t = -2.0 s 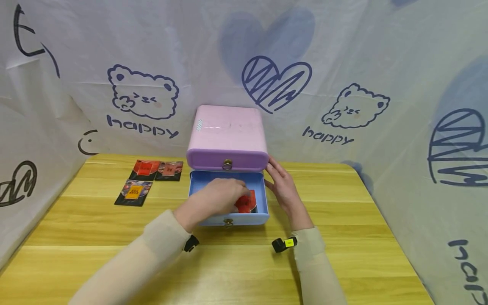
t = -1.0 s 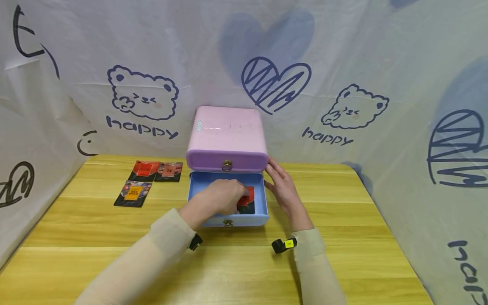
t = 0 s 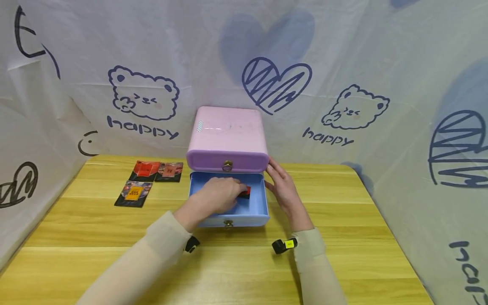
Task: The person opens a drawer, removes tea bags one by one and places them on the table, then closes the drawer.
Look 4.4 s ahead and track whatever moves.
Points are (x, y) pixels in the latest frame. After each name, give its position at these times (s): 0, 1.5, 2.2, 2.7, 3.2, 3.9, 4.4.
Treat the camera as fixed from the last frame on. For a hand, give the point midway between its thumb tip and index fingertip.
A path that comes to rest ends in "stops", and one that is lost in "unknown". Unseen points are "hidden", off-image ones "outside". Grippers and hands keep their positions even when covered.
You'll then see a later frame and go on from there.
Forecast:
red and black tea bag: (242, 191) (231, 187) (201, 173) (176, 162) (165, 162) (164, 177) (165, 184)
left hand: (241, 192) (229, 187) (208, 174) (180, 163) (165, 163) (169, 176) (170, 184)

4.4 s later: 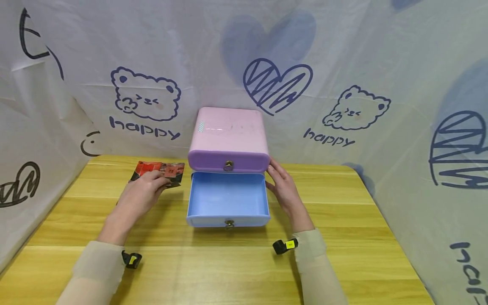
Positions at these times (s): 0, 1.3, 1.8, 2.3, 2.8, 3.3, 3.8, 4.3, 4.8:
red and black tea bag: (167, 184) (166, 195) stops
left hand: (171, 184) (164, 195) (164, 197) (165, 197) (165, 196) (167, 191) (169, 180) (183, 185) (210, 204)

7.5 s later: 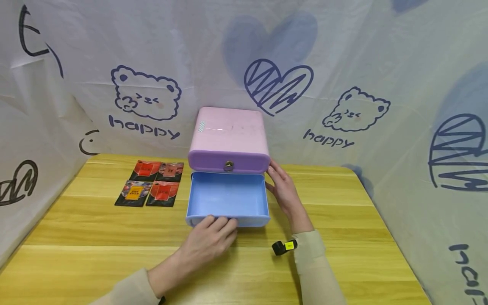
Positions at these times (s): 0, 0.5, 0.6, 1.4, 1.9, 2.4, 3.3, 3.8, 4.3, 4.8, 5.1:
light blue drawer: (228, 202) (228, 201) (228, 202) (227, 196) (227, 192) (226, 190) (227, 185) (227, 182) stops
left hand: (231, 226) (232, 227) (231, 227) (229, 215) (228, 208) (229, 203) (230, 192) (230, 188) stops

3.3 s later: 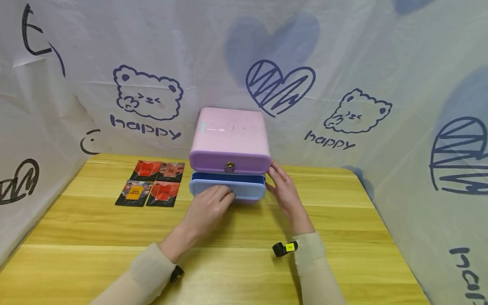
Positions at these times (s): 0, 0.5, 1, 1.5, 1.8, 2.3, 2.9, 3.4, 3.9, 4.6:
left hand: (231, 193) (231, 189) (231, 185) (232, 184) (230, 185) (228, 189) (230, 202) stops

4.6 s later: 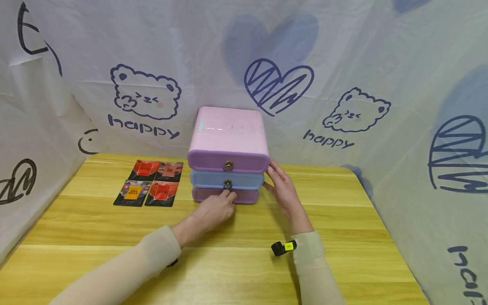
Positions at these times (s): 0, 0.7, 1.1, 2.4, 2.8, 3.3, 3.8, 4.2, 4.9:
purple drawer: (226, 197) (225, 199) (225, 201) (223, 209) (223, 213) (222, 217) stops
left hand: (228, 201) (226, 205) (226, 210) (224, 224) (223, 232) (224, 239) (226, 244) (234, 232) (233, 207)

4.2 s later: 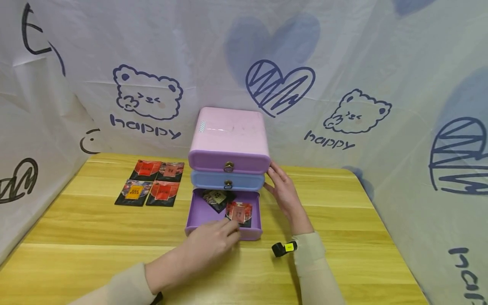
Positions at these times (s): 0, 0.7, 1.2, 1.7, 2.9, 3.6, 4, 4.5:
left hand: (235, 232) (234, 207) (238, 210) (236, 212) (236, 209) (237, 212) (237, 212) (233, 207)

